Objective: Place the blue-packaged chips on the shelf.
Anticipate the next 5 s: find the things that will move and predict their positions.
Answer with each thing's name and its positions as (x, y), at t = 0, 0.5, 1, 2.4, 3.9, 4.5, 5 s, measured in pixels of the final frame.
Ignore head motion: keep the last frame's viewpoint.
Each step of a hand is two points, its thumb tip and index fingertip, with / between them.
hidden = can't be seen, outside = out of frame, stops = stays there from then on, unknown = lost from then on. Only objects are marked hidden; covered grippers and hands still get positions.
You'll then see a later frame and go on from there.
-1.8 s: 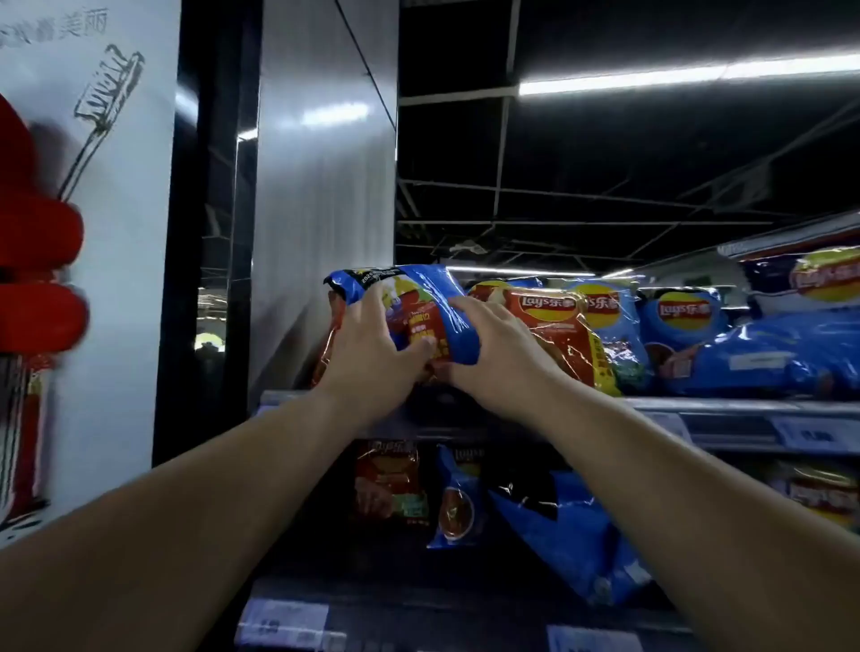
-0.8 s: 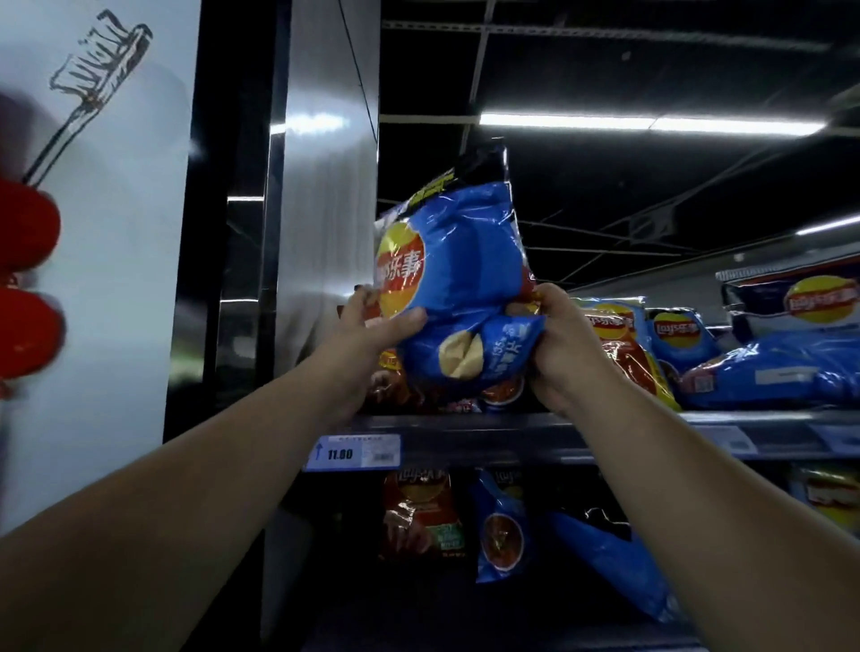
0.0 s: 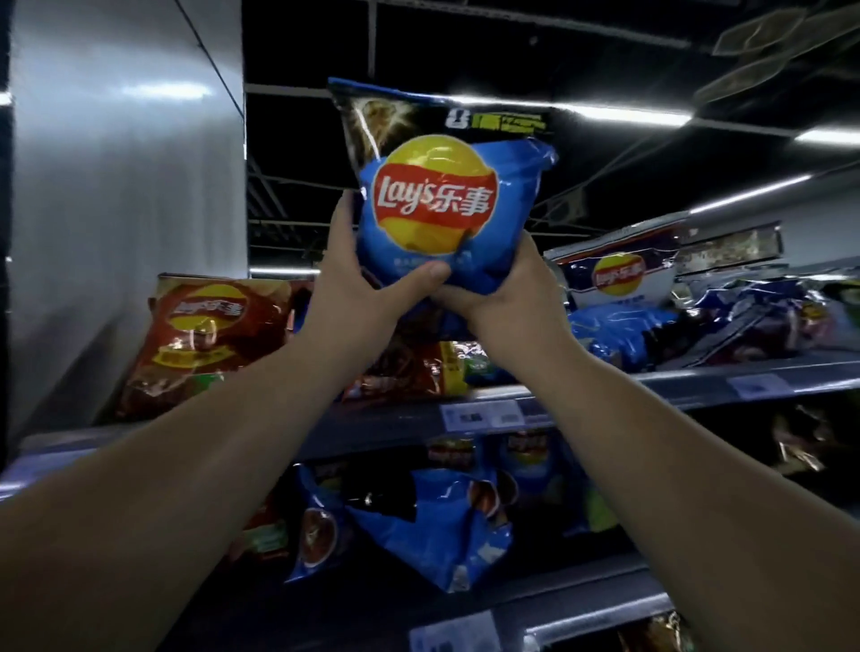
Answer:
blue Lay's chip bag: (441, 208) (513, 317) (515, 317) (506, 320) stops
red Lay's chip bag with yellow stripe: (410, 366) (408, 342) (407, 342) (192, 317) (191, 346) (185, 339) (185, 339)
left hand: (445, 265)/(370, 196) (435, 365)/(358, 296) (431, 364)/(360, 299) (215, 370)/(152, 296) (248, 358)/(212, 292) (381, 366)/(365, 324) (398, 401)/(370, 378)
right hand: (430, 290)/(476, 232) (516, 353)/(546, 325) (508, 349)/(536, 278) (262, 442)/(324, 409) (271, 442)/(330, 405) (336, 438)/(362, 377) (488, 331)/(562, 291)

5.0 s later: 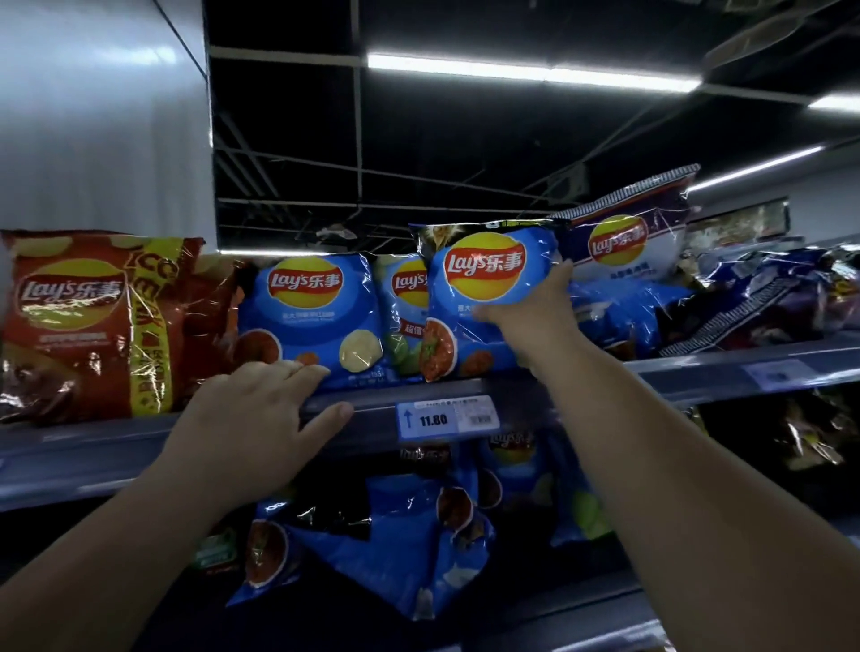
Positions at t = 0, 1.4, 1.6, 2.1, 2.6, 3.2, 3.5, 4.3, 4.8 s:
blue Lay's chip bag: (486, 298) (287, 306) (283, 305) (292, 311) (285, 316) stops
blue Lay's chip bag: (638, 317) (638, 317) (638, 317) (638, 317) (638, 317) (525, 309) (493, 279) (461, 264) (467, 260)
left hand: (348, 401)/(325, 371) (278, 373)/(207, 283) (284, 370)/(215, 284) (286, 367)/(217, 280) (467, 366)/(448, 315) (475, 385)/(435, 303) (444, 347)/(336, 258) (456, 290)/(402, 278) (478, 308)/(527, 240)
right hand: (468, 314)/(557, 265) (240, 306)/(280, 241) (259, 312)/(307, 244) (386, 393)/(420, 323) (505, 358)/(501, 291) (586, 295)/(604, 291) (543, 237)/(562, 246) (473, 335)/(501, 284) (512, 345)/(518, 275)

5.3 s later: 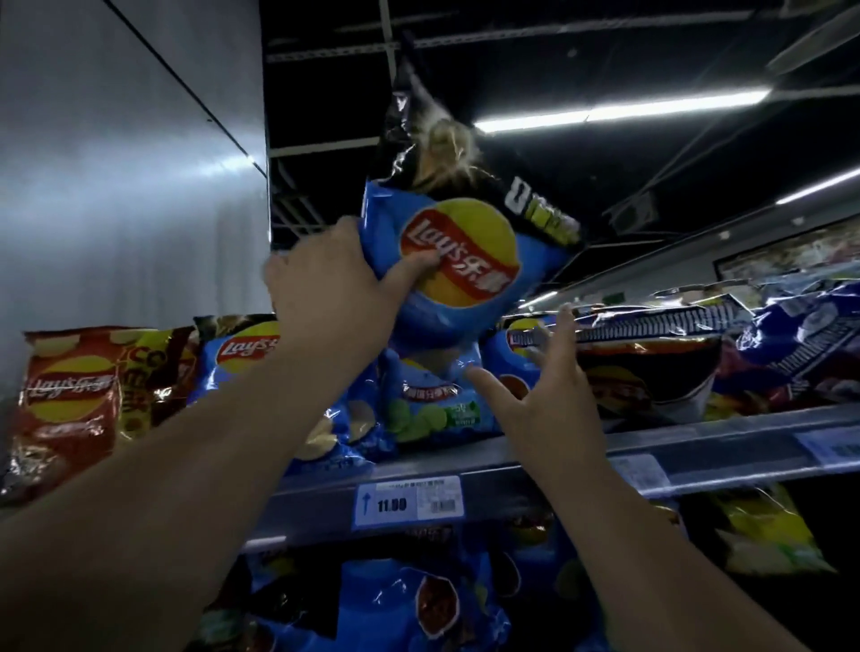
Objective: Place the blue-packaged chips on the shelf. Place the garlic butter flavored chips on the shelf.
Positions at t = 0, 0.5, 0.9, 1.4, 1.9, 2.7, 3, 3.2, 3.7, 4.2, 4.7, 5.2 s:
blue Lay's chip bag: (454, 242) (452, 376) (434, 381) (419, 405) (407, 394) (407, 394) hidden hidden hidden hidden hidden hidden
blue Lay's chip bag: (390, 598) (390, 598) (390, 598) (390, 598) (372, 619) (500, 475) (475, 323) (346, 320) (408, 347) (441, 352) (438, 364) (433, 368)
left hand: (435, 247)/(370, 251) (450, 407)/(382, 340) (432, 414)/(416, 412) (389, 440)/(370, 423) (421, 475)/(409, 432) (360, 456)/(363, 504) (411, 439)/(424, 407) (333, 371)/(441, 367) (358, 343)/(376, 354) (408, 428)/(374, 397) (455, 457)/(429, 363) (459, 458)/(419, 360)
right hand: (463, 367)/(562, 296) (492, 396)/(503, 383) (497, 419)/(503, 389) (431, 464)/(450, 413) outside/(410, 542) (594, 483)/(615, 475) (555, 363)/(582, 373) (357, 483)/(386, 400) (454, 384)/(453, 354) (461, 381)/(482, 357) (453, 385)/(512, 343) (435, 410)/(450, 338)

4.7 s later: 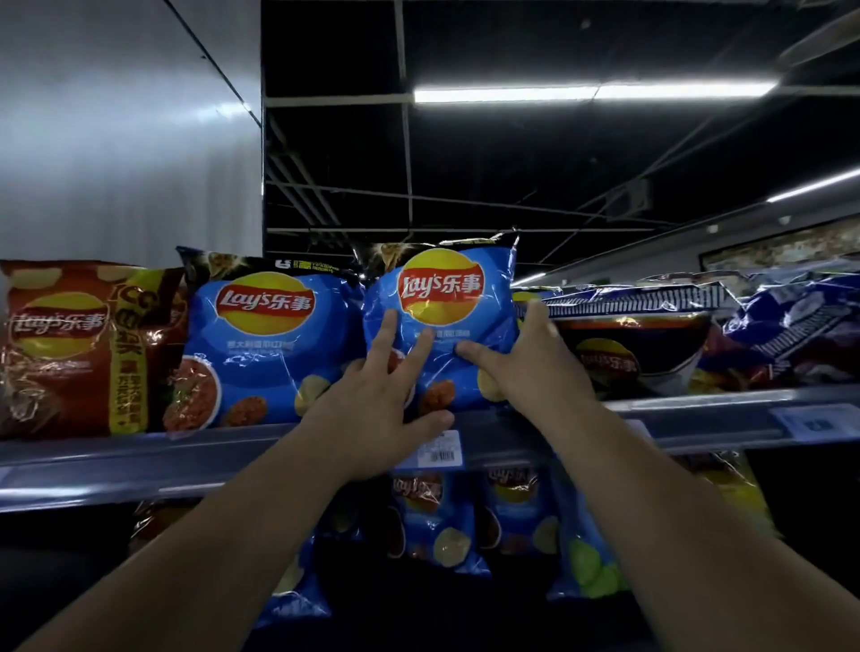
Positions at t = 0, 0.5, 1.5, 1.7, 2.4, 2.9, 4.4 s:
purple and white garlic butter chip bag: (629, 343) (629, 343) (667, 323) (693, 305) (643, 301) (646, 300) (690, 296)
left hand: (455, 412)/(433, 320) (459, 412)/(425, 316) (733, 359)/(725, 269) (690, 351)/(664, 254) (670, 340)/(594, 296) (669, 348)/(594, 310) (768, 373)/(749, 276)
right hand: (455, 345)/(513, 308) (438, 365)/(456, 297) (691, 364)/(668, 305) (708, 312)/(701, 280) (679, 362)/(655, 316) (691, 322)/(651, 328) (771, 355)/(768, 298)

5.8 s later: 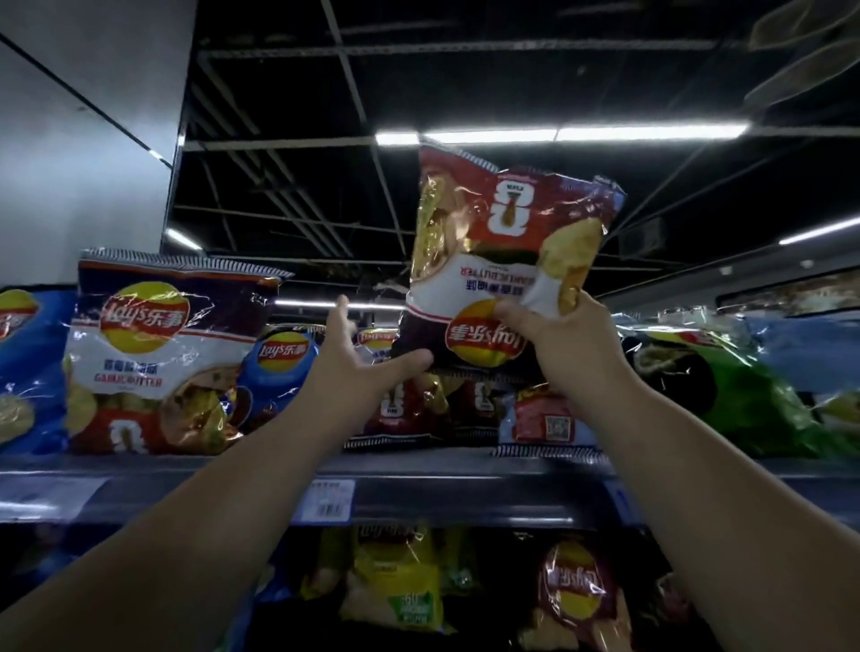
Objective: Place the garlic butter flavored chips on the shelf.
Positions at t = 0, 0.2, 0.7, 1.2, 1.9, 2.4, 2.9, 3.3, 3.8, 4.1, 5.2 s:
purple and white garlic butter chip bag: (504, 262) (497, 291) (445, 276) (472, 244) (395, 356) (405, 357) (509, 339) (478, 353) (472, 331) (378, 331) (351, 360)
purple and white garlic butter chip bag: (396, 390) (396, 390) (396, 390) (396, 390) hidden hidden (364, 368) (350, 360) (340, 361) hidden hidden
left hand: (434, 354)/(351, 287) (456, 350)/(391, 290) (375, 317)/(384, 282) (424, 303)/(316, 202) (321, 377)/(332, 386) unknown
right hand: (494, 302)/(506, 293) (492, 307)/(500, 307) (478, 312)/(534, 186) (486, 285)/(521, 252) (411, 414)/(447, 365) (424, 412)/(447, 371) (515, 396)/(527, 371) (506, 417)/(510, 381) (500, 402)/(507, 370) (408, 389)/(423, 369) (290, 424)/(333, 343)

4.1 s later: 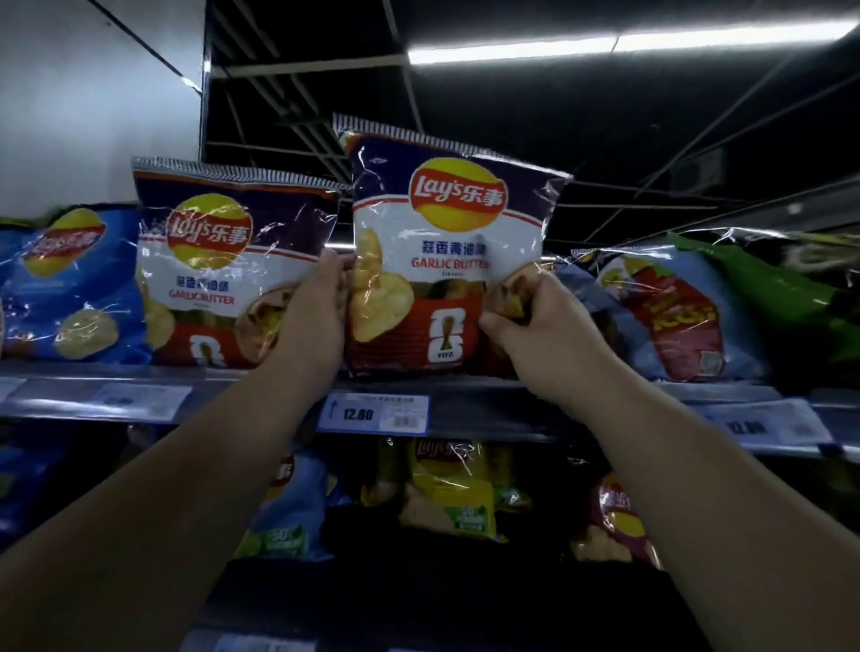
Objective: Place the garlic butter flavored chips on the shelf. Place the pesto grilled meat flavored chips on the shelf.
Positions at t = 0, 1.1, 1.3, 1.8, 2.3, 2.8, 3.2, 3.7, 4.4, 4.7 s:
purple and white garlic butter chip bag: (226, 266) (210, 269) (209, 267) (278, 267) (356, 267) stops
purple and white garlic butter chip bag: (446, 249) (419, 278) (415, 283) (424, 280) stops
light blue striped Asado chip bag: (665, 316) (665, 316) (665, 316) (665, 316) (670, 317) (638, 310) (704, 278) (670, 244) (690, 304) (689, 241)
green Lay's chip bag: (786, 302) (786, 302) (786, 302) (786, 302) outside outside stops
left hand: (334, 249)/(381, 267) (329, 314)/(307, 254) (339, 325)/(317, 256) (676, 358)/(647, 284) (720, 353)/(669, 285) (660, 304)/(650, 268) (751, 350)/(665, 195) (706, 254)/(661, 216) (694, 331)/(754, 205) (682, 262)/(671, 204)
right hand: (482, 308)/(496, 287) (365, 339)/(404, 259) (410, 332)/(448, 253) (769, 331)/(798, 226) outside (661, 364)/(680, 248) (768, 223)/(771, 230) (774, 246)/outside (765, 267)/(737, 246) (787, 249)/outside

